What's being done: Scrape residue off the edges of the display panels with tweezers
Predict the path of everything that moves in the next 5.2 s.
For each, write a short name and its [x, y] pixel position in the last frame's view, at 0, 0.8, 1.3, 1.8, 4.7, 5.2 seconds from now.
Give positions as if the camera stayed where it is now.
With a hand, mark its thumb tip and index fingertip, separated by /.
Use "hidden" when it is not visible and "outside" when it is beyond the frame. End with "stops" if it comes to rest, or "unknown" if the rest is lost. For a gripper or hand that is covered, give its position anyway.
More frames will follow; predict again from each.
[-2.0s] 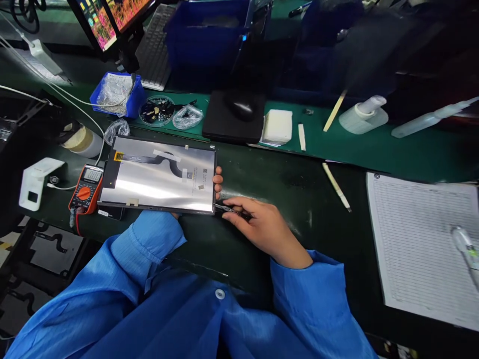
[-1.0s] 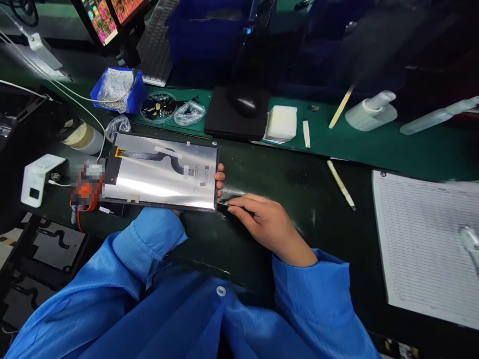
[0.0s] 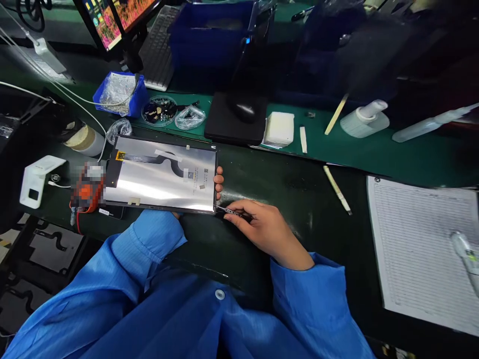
left hand: [194, 161]/[214, 169] [196, 155]/[219, 166] [208, 160]/[218, 167] [207, 165]/[222, 165] unknown

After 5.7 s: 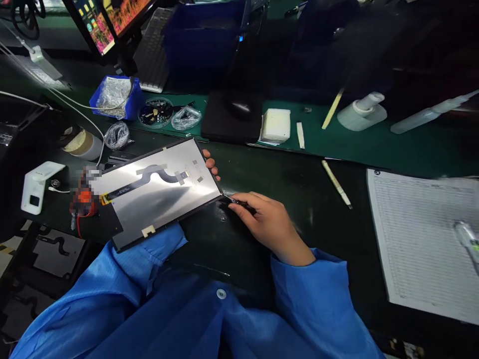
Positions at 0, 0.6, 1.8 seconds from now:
silver-backed display panel: [157, 192] [171, 205] [173, 211]
black tweezers: [239, 202] [251, 195] [248, 198]
left hand: [186, 154]/[201, 156] [184, 161]/[211, 167] [178, 165]/[203, 166]
right hand: [231, 205]/[225, 201] [248, 194]/[236, 191] [243, 196]/[238, 191]

